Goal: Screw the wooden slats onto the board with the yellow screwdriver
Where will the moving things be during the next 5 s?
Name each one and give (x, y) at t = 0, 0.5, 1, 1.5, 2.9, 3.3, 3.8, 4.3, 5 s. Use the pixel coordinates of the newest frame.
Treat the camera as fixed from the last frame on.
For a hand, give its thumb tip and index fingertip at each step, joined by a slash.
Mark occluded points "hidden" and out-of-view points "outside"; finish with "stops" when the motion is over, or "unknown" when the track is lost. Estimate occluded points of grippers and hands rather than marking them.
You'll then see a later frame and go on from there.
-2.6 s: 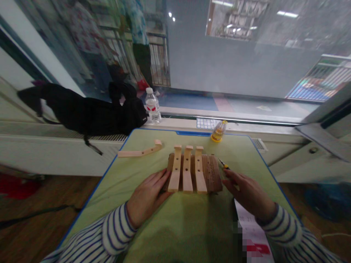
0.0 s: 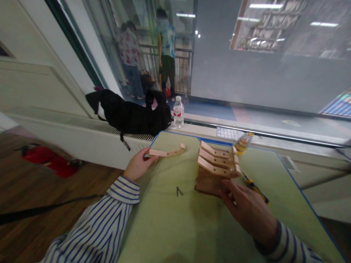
curved light wooden slat: (168, 153) (162, 150) (192, 170) (216, 179) stops
left hand: (158, 156)/(154, 150) (150, 156)/(148, 148) (172, 176)/(168, 163) (202, 180)/(200, 167) (203, 173)/(200, 162) (205, 172)/(201, 161) stops
right hand: (223, 193)/(221, 185) (221, 194)/(218, 186) (239, 199)/(237, 177) (248, 195)/(243, 179) (242, 177)/(238, 166) stops

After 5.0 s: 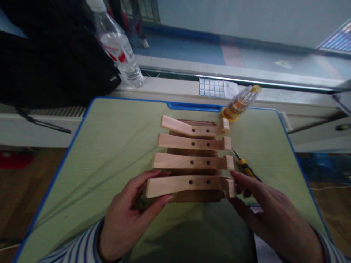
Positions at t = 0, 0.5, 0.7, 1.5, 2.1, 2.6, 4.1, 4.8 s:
small dark screw: (118, 249) (118, 249) (118, 249) (118, 249) (118, 249) (109, 262) outside hidden
left hand: (166, 198)/(158, 173) (166, 196)/(159, 174) (165, 196)/(159, 174) (159, 206)/(145, 174) outside outside outside outside
right hand: (237, 201)/(231, 177) (238, 201)/(231, 179) (237, 201)/(230, 180) (242, 215)/(248, 182) outside outside outside unknown

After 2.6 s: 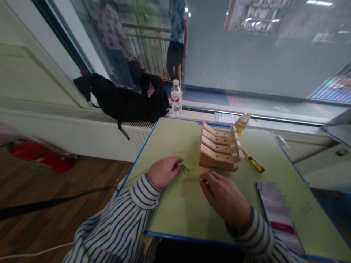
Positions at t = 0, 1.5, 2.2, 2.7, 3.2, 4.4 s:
small dark screw: (186, 169) (206, 177) (257, 168) (244, 151) (231, 149) (226, 154)
left hand: (183, 168)/(183, 165) (193, 161)/(192, 159) (233, 169)/(230, 169) (230, 162)/(232, 157) (225, 157)/(227, 149) (223, 158)/(224, 150)
right hand: (202, 182)/(200, 182) (216, 181)/(209, 180) (271, 171)/(263, 169) (253, 148)/(249, 147) (236, 146)/(233, 144) (227, 148)/(227, 150)

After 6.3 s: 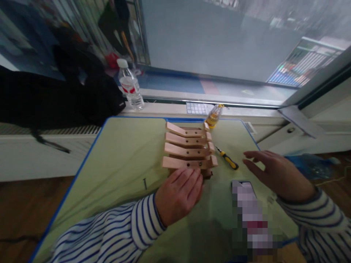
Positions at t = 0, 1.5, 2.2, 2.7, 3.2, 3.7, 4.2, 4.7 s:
yellow and black screwdriver: (228, 159) (228, 159) (228, 159) (226, 155) (246, 143) (223, 153) (210, 155) (209, 155)
left hand: (202, 188)/(205, 177) (202, 180)/(200, 165) (197, 174)/(197, 162) (192, 175)/(194, 164) (192, 178)/(193, 168) (195, 180)/(195, 170) (193, 179)/(195, 169) (193, 178)/(194, 168)
right hand: (246, 163)/(245, 157) (241, 164)/(240, 153) (233, 164)/(233, 154) (229, 161)/(230, 160) (245, 146)/(247, 136) (222, 158)/(222, 147) (208, 161)/(206, 154) (206, 161)/(205, 155)

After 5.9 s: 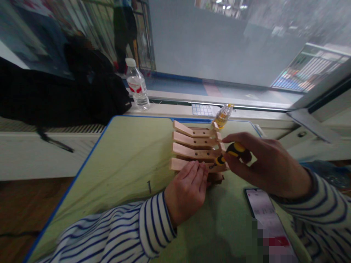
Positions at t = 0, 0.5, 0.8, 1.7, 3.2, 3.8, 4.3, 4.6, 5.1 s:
right hand: (228, 158)/(224, 146) (229, 157)/(224, 149) (228, 157)/(222, 146) (229, 159)/(220, 140) (228, 160)/(223, 142) (231, 163)/(223, 140) (230, 163)/(224, 140) (230, 161)/(228, 142) (233, 163)/(229, 142)

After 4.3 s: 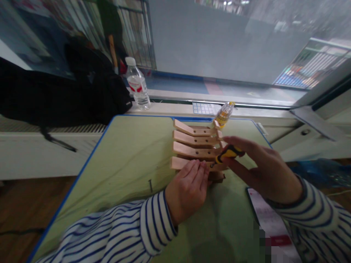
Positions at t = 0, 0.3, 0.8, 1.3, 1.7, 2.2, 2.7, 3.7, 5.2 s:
right hand: (229, 162)/(223, 140) (229, 160)/(227, 141) (233, 162)/(228, 141) (230, 163)/(230, 143) (231, 164)/(228, 139) (228, 163)/(226, 141) (230, 164)/(229, 137) (227, 161)/(229, 137) (225, 164)/(229, 141)

